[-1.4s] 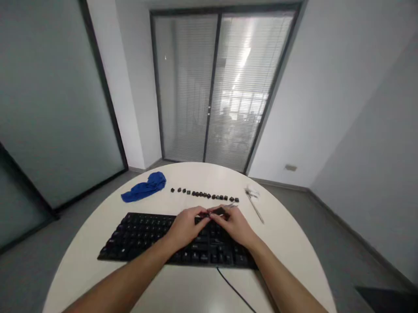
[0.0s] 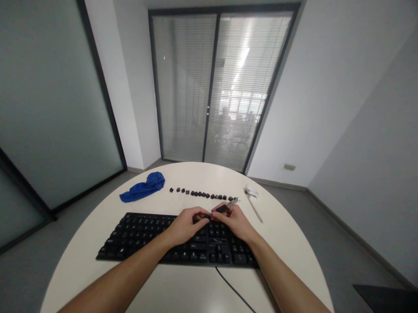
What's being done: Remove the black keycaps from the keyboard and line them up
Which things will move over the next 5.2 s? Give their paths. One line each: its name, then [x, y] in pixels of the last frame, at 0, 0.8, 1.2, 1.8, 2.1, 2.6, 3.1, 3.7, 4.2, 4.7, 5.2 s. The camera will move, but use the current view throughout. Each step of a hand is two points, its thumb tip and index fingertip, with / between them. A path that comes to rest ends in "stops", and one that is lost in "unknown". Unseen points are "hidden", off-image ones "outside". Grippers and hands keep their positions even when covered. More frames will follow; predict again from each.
black-handled wire keycap puller: [223, 209] [223, 209] [224, 207] [222, 212] [253, 196] [246, 199] [246, 198] [244, 198] [245, 199] [250, 195] [220, 211]
black keycap: hidden [208, 212] [206, 211] [210, 215] [242, 194] [241, 200] stops
left hand: [210, 220]/[213, 218] [208, 214]/[210, 212] [206, 214]/[209, 209] [208, 218]/[207, 207] [209, 224]/[210, 213] [208, 230]/[213, 222] [209, 231]/[213, 224] [217, 263]/[220, 230] [216, 263]/[220, 232] [213, 266]/[221, 230] [217, 263]/[223, 228]
right hand: [213, 213]/[212, 213] [213, 213]/[211, 212] [215, 209]/[212, 209] [213, 216]/[207, 208] [243, 196]/[243, 192] [242, 201]/[243, 200] [242, 201]/[243, 198] [241, 199]/[241, 197] [243, 201]/[242, 200] [244, 196]/[244, 198] [212, 207]/[209, 206]

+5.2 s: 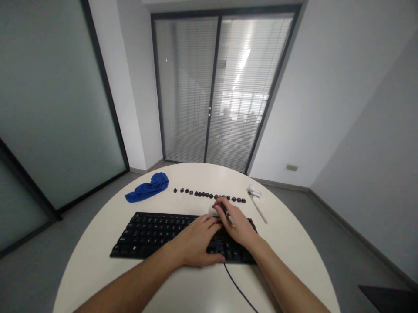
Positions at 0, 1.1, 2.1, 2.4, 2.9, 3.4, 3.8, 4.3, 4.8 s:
black keyboard: [191, 239] [243, 246] stops
black-handled wire keycap puller: [225, 211] [268, 225] [262, 206] [258, 200] [250, 190] [196, 202] [185, 200] [181, 198] [183, 205]
wooden toothbrush: [258, 209] [258, 209] [251, 199] [255, 197] stops
left hand: [223, 262]/[228, 228] [194, 219]/[194, 216] [192, 220]/[192, 219] [192, 220]/[192, 219] [187, 216]/[190, 215] [184, 209]/[187, 205] [190, 205]/[192, 205] [186, 205]/[186, 205] [187, 208]/[185, 212]
right hand: [217, 207]/[214, 206] [259, 222]/[253, 220] [259, 206]/[259, 206] [261, 204]/[261, 204] [245, 189]/[245, 184] [194, 200]/[190, 202] [187, 209]/[186, 216] [189, 216]/[186, 217] [198, 202]/[195, 200]

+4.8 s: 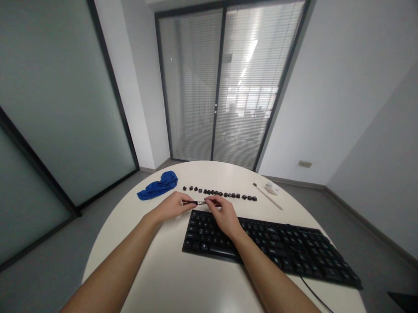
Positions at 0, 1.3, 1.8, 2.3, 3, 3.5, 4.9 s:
right hand: [208, 200]/[205, 198] [195, 229]/[195, 215] [192, 240]/[197, 209] [192, 238]/[197, 210] stops

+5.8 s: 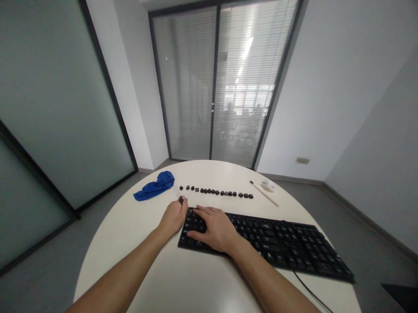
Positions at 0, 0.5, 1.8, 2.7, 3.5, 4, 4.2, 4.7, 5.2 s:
black-handled wire keycap puller: [181, 200] [179, 199] [189, 203] [183, 201] [185, 205] [182, 203] [187, 206] [183, 203] [187, 203]
left hand: [187, 196]/[189, 210] [185, 195]/[187, 211] [193, 204]/[192, 207] [189, 199]/[190, 213] [191, 208]/[188, 211] [188, 200]/[188, 214] stops

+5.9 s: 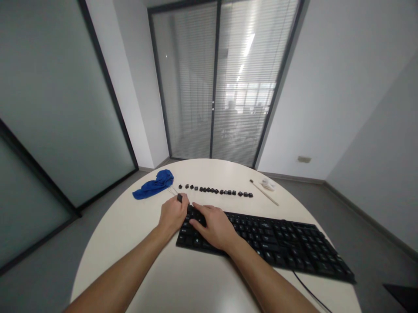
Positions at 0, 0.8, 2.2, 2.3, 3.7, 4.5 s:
black-handled wire keycap puller: [180, 198] [193, 210] [160, 192] [160, 192] [191, 203] [201, 207]
left hand: [185, 195]/[187, 205] [198, 204]/[196, 210] [167, 186]/[169, 197] [167, 187]/[169, 197] [199, 204]/[196, 214] [199, 211]/[205, 203]
right hand: [191, 220]/[192, 204] [201, 207]/[200, 208] [179, 196]/[180, 194] [178, 196]/[179, 193] [203, 215]/[199, 207] [216, 203]/[212, 199]

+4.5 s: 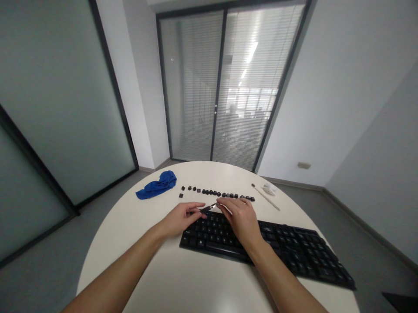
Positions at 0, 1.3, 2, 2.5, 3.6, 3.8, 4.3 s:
black-handled wire keycap puller: [205, 210] [193, 198] [196, 203] [195, 200] [192, 196] [194, 198] [198, 207]
left hand: [203, 213]/[208, 205] [196, 201]/[196, 205] [198, 206]/[199, 208] [198, 202]/[198, 205] [196, 199]/[195, 202] [197, 199]/[196, 203] [200, 213]/[199, 216]
right hand: [220, 206]/[216, 201] [206, 218]/[202, 216] stops

